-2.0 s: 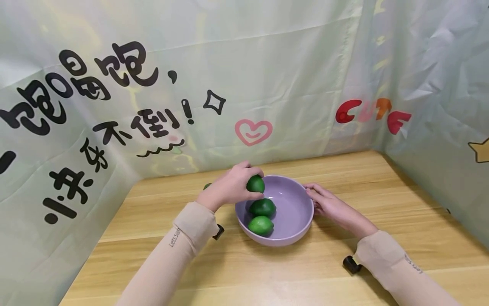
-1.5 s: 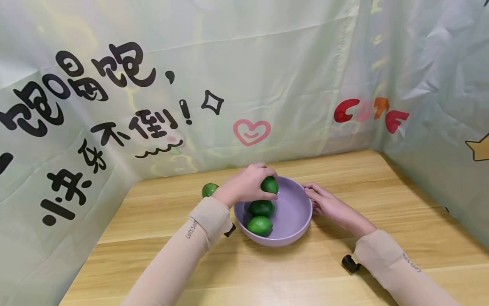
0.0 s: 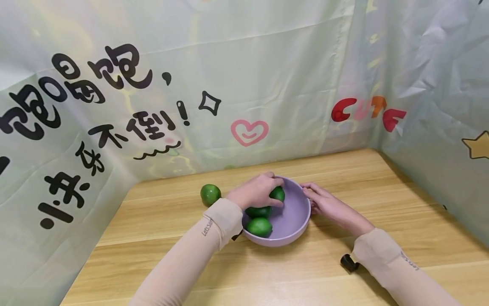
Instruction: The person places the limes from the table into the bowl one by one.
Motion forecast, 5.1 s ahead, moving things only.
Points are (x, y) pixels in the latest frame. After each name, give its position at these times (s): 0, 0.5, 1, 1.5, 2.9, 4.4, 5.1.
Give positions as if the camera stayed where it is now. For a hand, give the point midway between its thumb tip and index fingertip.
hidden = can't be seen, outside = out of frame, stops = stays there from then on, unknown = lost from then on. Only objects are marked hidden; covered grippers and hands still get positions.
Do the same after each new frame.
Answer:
left hand: (288, 197) (287, 200) (285, 198) (278, 191) (241, 182) (227, 195) (225, 197)

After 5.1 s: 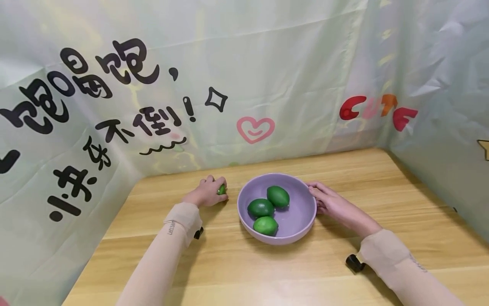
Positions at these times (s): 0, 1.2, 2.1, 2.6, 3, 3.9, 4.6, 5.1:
glossy yellowish-green lime: (220, 189) (220, 189) (226, 184) (227, 181) (229, 178) (240, 177) (253, 181) (263, 187)
left hand: (230, 194) (229, 190) (235, 185) (236, 182) (239, 179) (250, 178) (264, 183) (275, 190)

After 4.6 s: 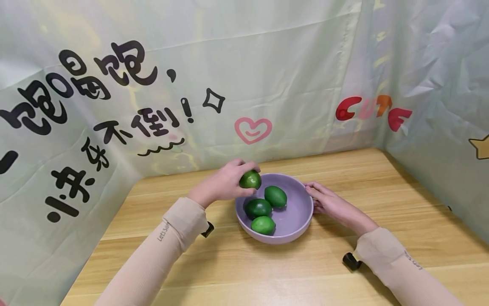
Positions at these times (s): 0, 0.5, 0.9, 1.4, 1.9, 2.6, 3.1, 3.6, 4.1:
glossy yellowish-green lime: (250, 180) (259, 186) (265, 192) (271, 197) (274, 201) (279, 206) (282, 212) (284, 215) (286, 217)
left hand: (261, 183) (272, 189) (277, 195) (283, 199) (287, 203) (290, 209) (293, 216) (296, 220) (297, 222)

